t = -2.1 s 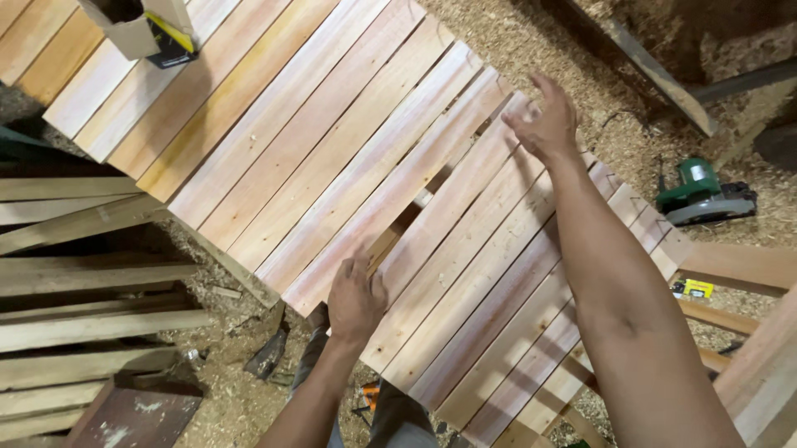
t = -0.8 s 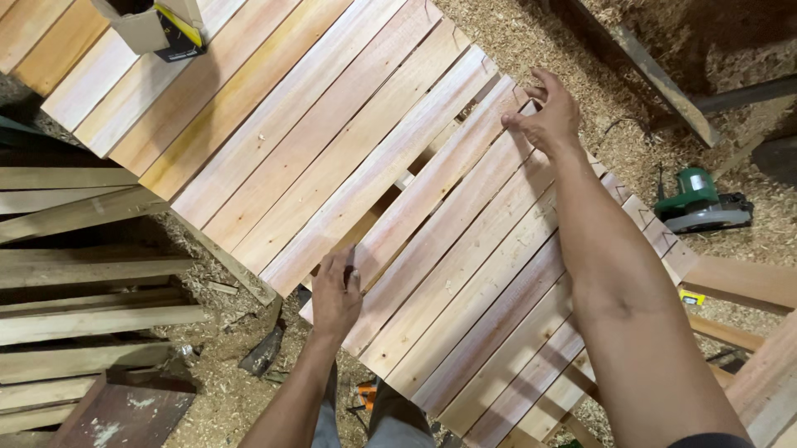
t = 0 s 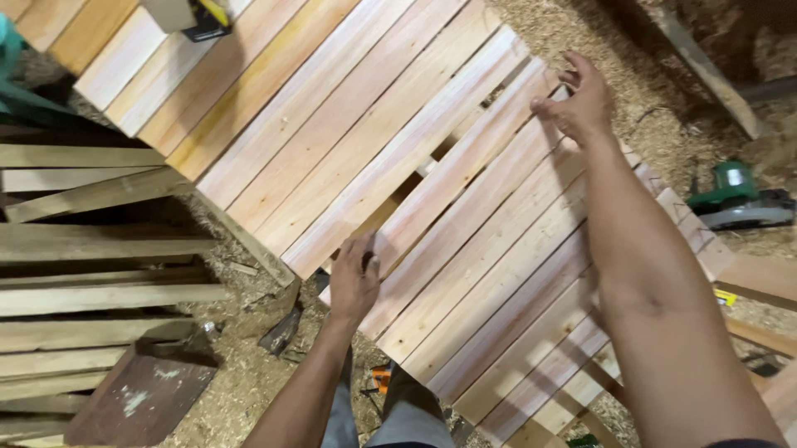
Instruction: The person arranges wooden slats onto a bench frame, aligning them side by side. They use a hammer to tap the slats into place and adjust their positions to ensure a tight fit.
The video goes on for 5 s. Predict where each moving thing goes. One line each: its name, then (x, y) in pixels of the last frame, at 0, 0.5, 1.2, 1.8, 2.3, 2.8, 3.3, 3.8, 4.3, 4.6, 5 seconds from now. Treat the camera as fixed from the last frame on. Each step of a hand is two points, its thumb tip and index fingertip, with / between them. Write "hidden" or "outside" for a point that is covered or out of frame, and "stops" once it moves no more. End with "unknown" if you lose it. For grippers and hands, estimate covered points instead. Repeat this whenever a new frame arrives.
white and cream wooden slat: (405, 153) (405, 153) (405, 153) (412, 155) (422, 157) (425, 157) (424, 155) (414, 155) stops
left hand: (375, 259)/(372, 229) (374, 259)/(372, 232) (375, 244)/(362, 215) (365, 245)/(349, 206) (343, 240)/(340, 219) (346, 240)/(343, 218) (344, 245)/(338, 218) (330, 274)/(276, 272) (347, 284)/(317, 275) (331, 273)/(301, 272) (328, 262)/(316, 260)
right hand: (530, 105)/(566, 52) (530, 109)/(566, 54) (528, 92)/(562, 45) (503, 86)/(538, 34) (510, 88)/(545, 34) (513, 89)/(547, 36) (515, 87)/(548, 37) (529, 103)/(552, 56) (526, 105)/(557, 52) (524, 93)/(555, 40) (514, 91)/(545, 36)

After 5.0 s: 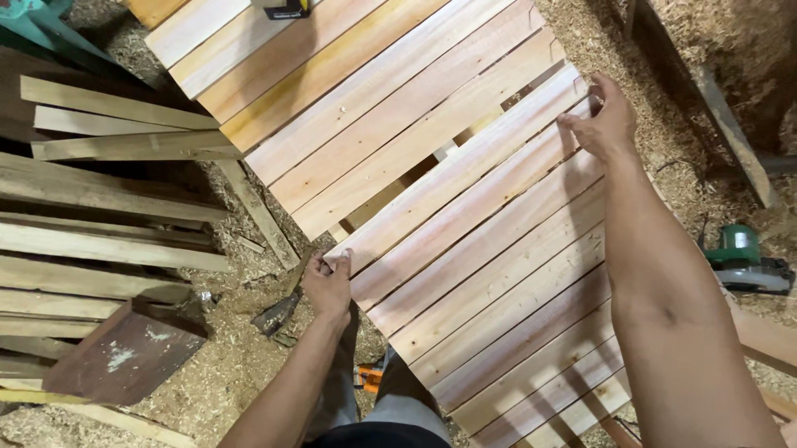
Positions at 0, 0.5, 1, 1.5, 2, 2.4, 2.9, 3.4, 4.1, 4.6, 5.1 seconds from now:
left hand: (347, 255)/(335, 250) (325, 244)/(309, 241) (314, 233)/(313, 238) (320, 238)/(316, 241) (326, 239)/(324, 240) (325, 239)/(324, 238) (341, 259)/(335, 258) (340, 260)/(336, 258) (327, 242)/(328, 240) (306, 230)/(296, 230) (297, 205)/(299, 210)
right hand: (557, 122)/(597, 76) (548, 101)/(587, 54) (565, 90)/(577, 34) (570, 95)/(578, 36) (561, 96)/(577, 40) (560, 92)/(574, 39) (562, 105)/(596, 55) (567, 107)/(597, 62) (579, 73)/(584, 41) (571, 66)/(581, 27) (560, 9)/outside

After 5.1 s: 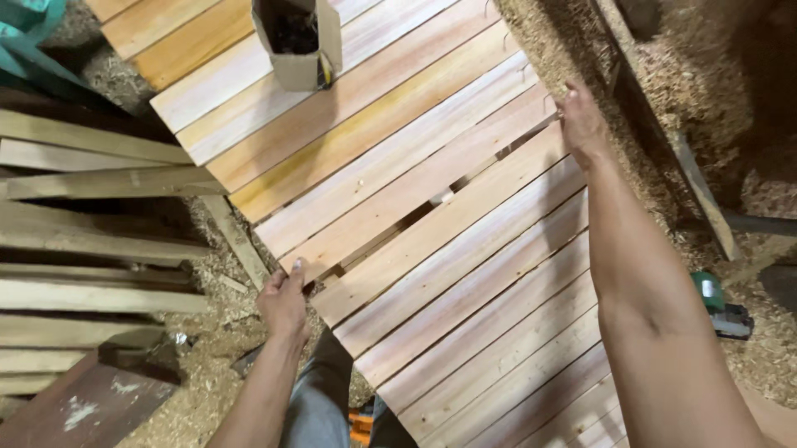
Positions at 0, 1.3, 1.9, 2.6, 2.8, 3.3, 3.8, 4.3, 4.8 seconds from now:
left hand: (299, 263)/(299, 265) (312, 270)/(312, 271) (305, 273)/(303, 274) (311, 273)/(307, 276) (310, 273)/(303, 274) (310, 272)/(299, 275) (293, 266)/(290, 268) (284, 247)/(285, 243) (285, 249)/(289, 244)
right hand: (570, 94)/(570, 78) (584, 79)/(574, 75) (583, 85)/(575, 82) (587, 87)/(579, 84) (587, 86)/(579, 82) (588, 85)/(587, 86) (578, 74)/(582, 66) (566, 53)/(560, 49) (562, 55)/(560, 48)

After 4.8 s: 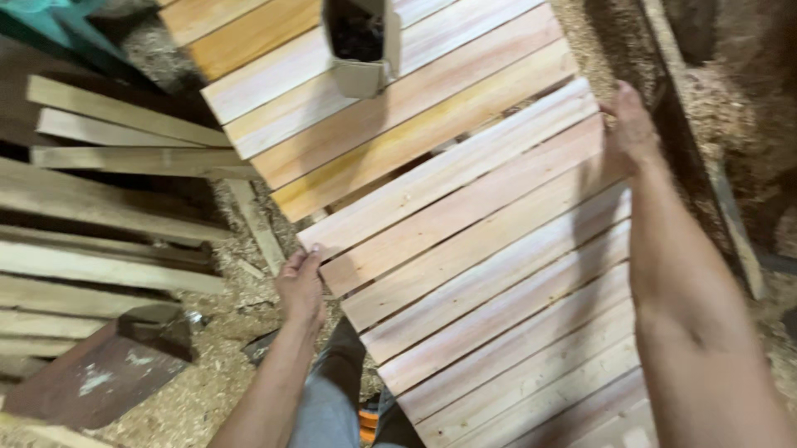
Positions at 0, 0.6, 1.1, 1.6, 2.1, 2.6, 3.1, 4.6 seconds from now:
left hand: (315, 249)/(319, 244) (320, 250)/(318, 247) (316, 251)/(318, 246) (291, 209)/(295, 208) (296, 219)/(298, 220) (300, 221)/(297, 219) (303, 222)/(299, 220) (364, 54)/(328, 58)
right hand: (622, 81)/(617, 72) (628, 81)/(620, 78) (624, 87)/(620, 79) (606, 53)/(600, 46) (619, 51)/(613, 51) (614, 42)/(612, 43) (607, 43)/(608, 40) (464, 228)/(437, 205)

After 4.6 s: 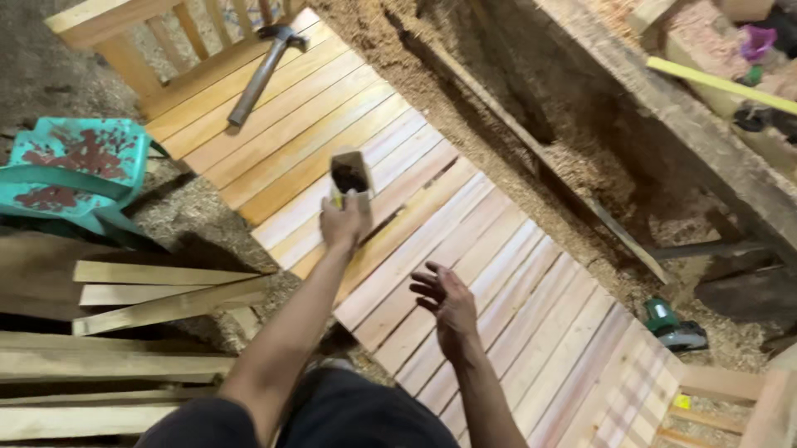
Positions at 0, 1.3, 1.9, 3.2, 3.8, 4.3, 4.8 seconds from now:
yellow and black cardboard nail box: (351, 180) (495, 330) (502, 339) stops
left hand: (355, 191)/(328, 198) (472, 326)/(470, 320) (431, 275)/(429, 265) (315, 297)/(296, 307) (316, 300)/(311, 301) (321, 294)/(317, 295) (317, 294)/(309, 296)
right hand: (446, 267)/(426, 262) (510, 362)/(508, 348) (492, 296)/(484, 287) (472, 154)/(470, 144) (479, 137)/(474, 142) (471, 133)/(464, 137) (475, 131)/(468, 128)

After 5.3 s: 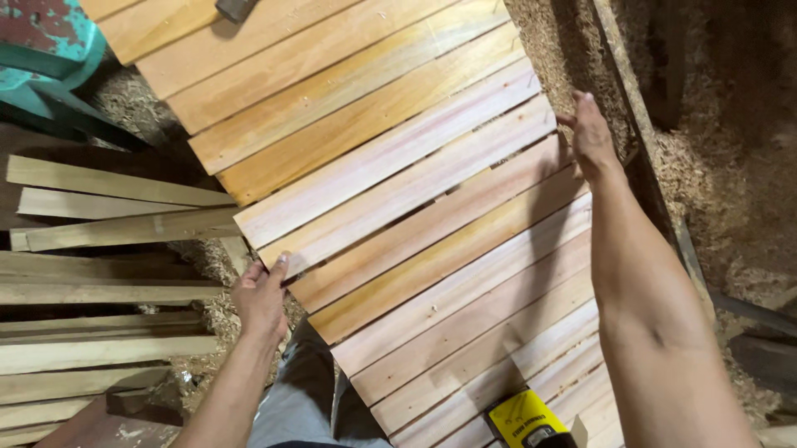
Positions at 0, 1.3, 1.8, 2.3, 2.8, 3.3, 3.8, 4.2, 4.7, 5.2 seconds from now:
white wooden slat with pink streaks: (387, 153) (387, 153) (387, 153) (388, 150) (390, 152) (396, 151) (402, 148) (398, 154) (399, 165) (399, 165)
left hand: (283, 258)/(279, 256) (289, 256)/(286, 251) (284, 254)/(278, 249) (264, 221)/(264, 217) (267, 225)/(265, 220) (269, 223)/(269, 221) (270, 221)/(267, 220) (258, 221)/(252, 215) (251, 192)/(247, 191) (253, 196)/(249, 194)
right hand: (589, 93)/(575, 90) (587, 90)/(573, 91) (577, 85)/(575, 82) (555, 72)/(563, 45) (567, 67)/(572, 55) (564, 59)/(565, 43) (561, 66)/(566, 54) (559, 65)/(570, 44) (533, 61)/(547, 27) (539, 57)/(553, 25)

